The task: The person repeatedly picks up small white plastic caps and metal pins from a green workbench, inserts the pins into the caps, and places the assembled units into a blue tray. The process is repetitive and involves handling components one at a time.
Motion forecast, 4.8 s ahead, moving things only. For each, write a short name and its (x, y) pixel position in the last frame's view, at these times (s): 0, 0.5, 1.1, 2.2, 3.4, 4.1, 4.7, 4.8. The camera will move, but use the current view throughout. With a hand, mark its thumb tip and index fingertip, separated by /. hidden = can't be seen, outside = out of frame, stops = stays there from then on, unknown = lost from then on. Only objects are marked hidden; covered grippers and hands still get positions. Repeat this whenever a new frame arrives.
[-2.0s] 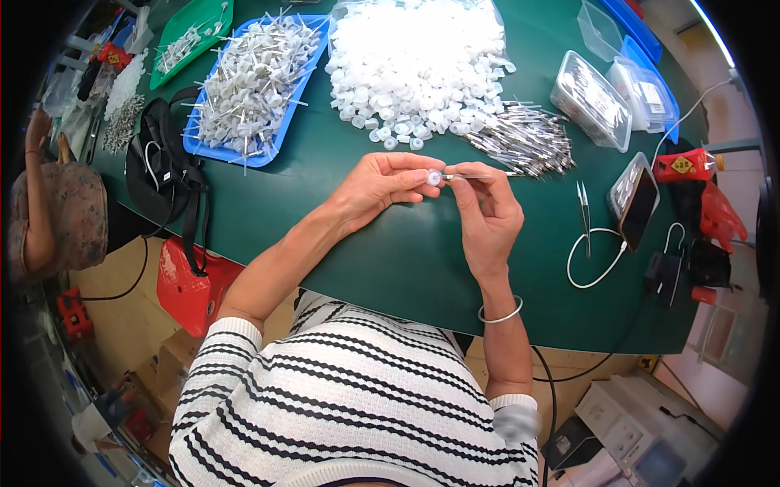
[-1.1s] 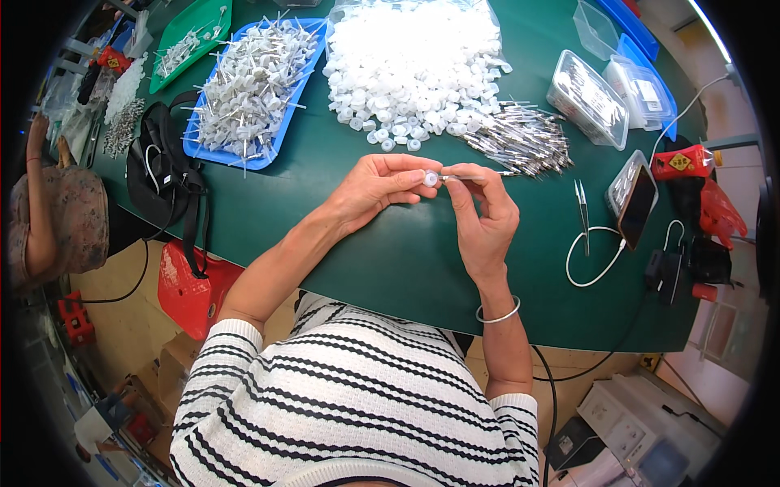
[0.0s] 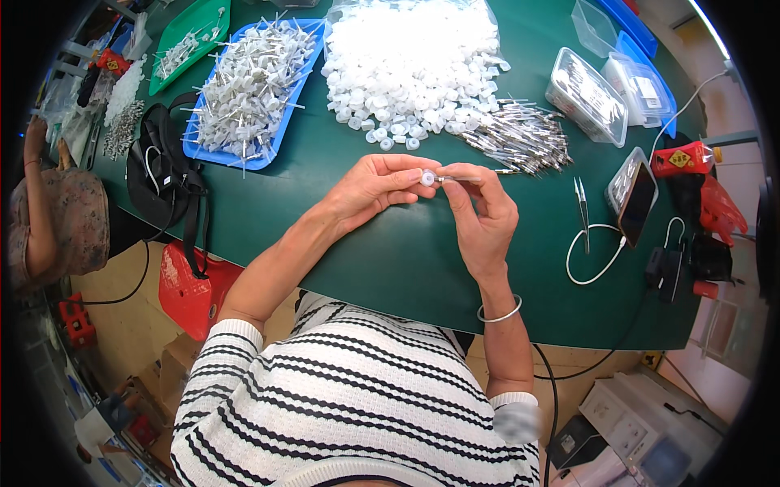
small white plastic cap: (427, 178) (427, 178) (427, 180) (431, 174) (438, 192) (425, 221) hidden hidden
thin metal pin: (458, 180) (458, 181) (455, 182) (443, 183) (446, 196) (430, 212) hidden hidden
left hand: (418, 172)/(433, 166) (419, 172)/(434, 167) (419, 173)/(433, 169) (420, 183)/(428, 161) (424, 203)/(427, 188) (430, 215)/(424, 214) (209, 89)/(205, 85) (219, 91)/(214, 85)
right hand: (447, 182)/(450, 171) (449, 182)/(449, 171) (447, 184)/(449, 173) (445, 186)/(445, 187) (446, 195)/(431, 200) (432, 216)/(427, 231) (504, 174)/(504, 168) (502, 173)/(504, 167)

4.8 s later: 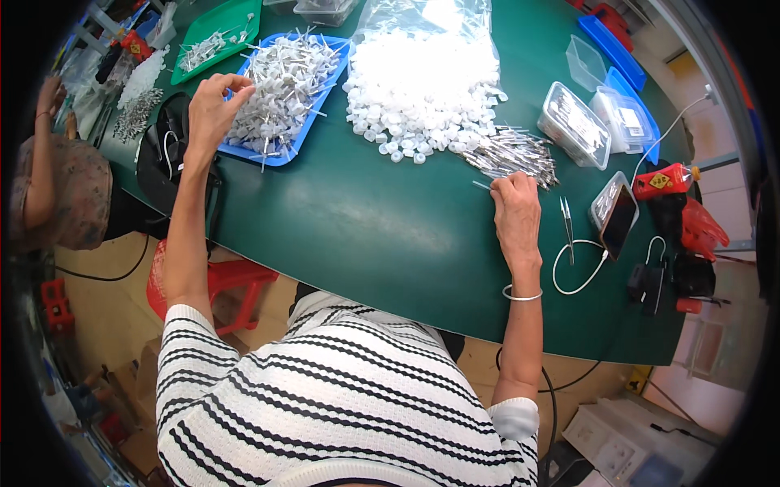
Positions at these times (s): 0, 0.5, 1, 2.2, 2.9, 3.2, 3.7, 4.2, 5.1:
small white plastic cap: (419, 158) (429, 171) (439, 185) (438, 190) (430, 191) (430, 191) (429, 191) (429, 192) hidden
thin metal pin: (485, 186) (486, 181) (476, 180) (474, 184) (469, 188) (466, 189) (463, 190) stops
left hand: (251, 88)/(247, 82) (415, 164)/(418, 155) (430, 190)/(430, 182) (430, 185)/(438, 182) (423, 176)/(433, 183) stops
right hand: (497, 190)/(498, 186) (491, 179)/(485, 164) (480, 184)/(475, 172) (471, 182)/(471, 180) (460, 188)/(463, 183) (454, 189)/(457, 185) (450, 189)/(454, 187) (448, 190)/(454, 187) (444, 193)/(450, 189)

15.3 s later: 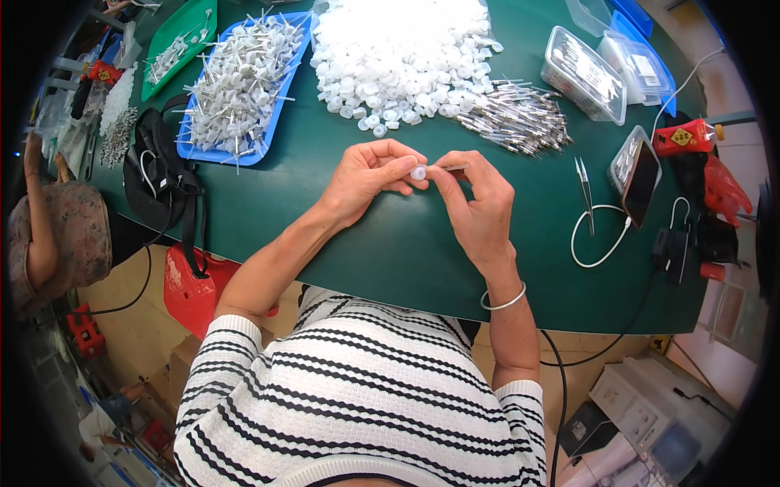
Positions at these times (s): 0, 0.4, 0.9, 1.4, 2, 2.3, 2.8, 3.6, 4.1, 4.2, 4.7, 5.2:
small white plastic cap: (418, 173) (417, 174) (417, 176) (418, 175) (421, 165) (420, 160) (420, 164) (426, 167) (432, 174) (431, 177) (424, 190) (403, 188)
left hand: (412, 159)/(422, 163) (411, 158)/(421, 165) (412, 160)/(422, 165) (413, 159)/(422, 165) (411, 163)/(420, 154) (412, 167)/(418, 147) (412, 170)/(417, 155) (418, 178)/(422, 165) (421, 185)/(426, 169) (420, 184)/(425, 170) (426, 184)/(422, 172) (399, 167)/(394, 174)
right hand: (433, 170)/(444, 170) (431, 172)/(442, 168) (432, 172)/(441, 170) (429, 172)/(440, 170) (434, 173)/(434, 164) (438, 176)/(438, 168) (434, 172)/(438, 175) (438, 175)/(436, 180) (443, 174)/(431, 175) (441, 175)/(429, 178) (436, 184)/(428, 193) (433, 184)/(424, 184)

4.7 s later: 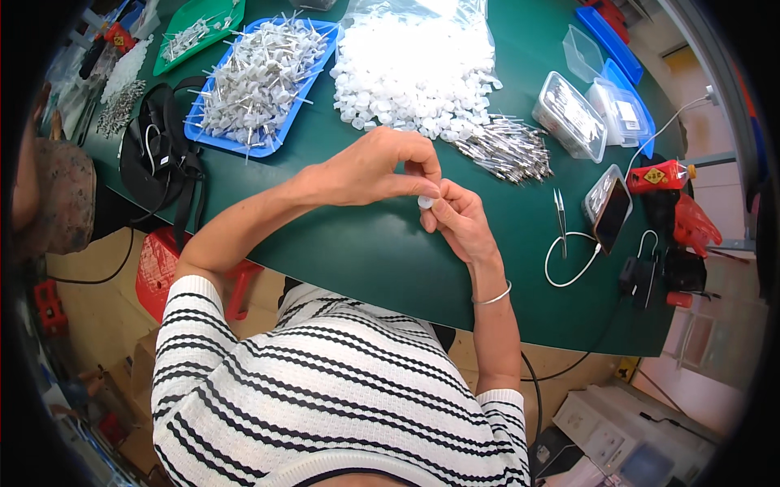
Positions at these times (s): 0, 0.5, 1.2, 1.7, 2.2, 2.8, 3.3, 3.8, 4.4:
small white plastic cap: (425, 201) (408, 197) hidden hidden hidden hidden hidden hidden hidden
thin metal pin: hidden hidden (479, 177) (466, 170) (466, 171) (467, 174) (465, 176) (463, 178) (460, 180)
left hand: (430, 195)/(427, 185) (407, 178)/(401, 184) (324, 114)/(325, 104) (380, 139)/(382, 128) (428, 188)/(435, 174) (426, 182)/(433, 174) (423, 176)/(430, 174) stops
right hand: (436, 197)/(426, 205) (431, 198)/(422, 198) (491, 184)/(495, 182) (467, 173)/(463, 158) (464, 177)/(467, 165) (467, 176)/(466, 166) (460, 179)/(461, 171) (455, 180)/(459, 173) (452, 181)/(455, 174)

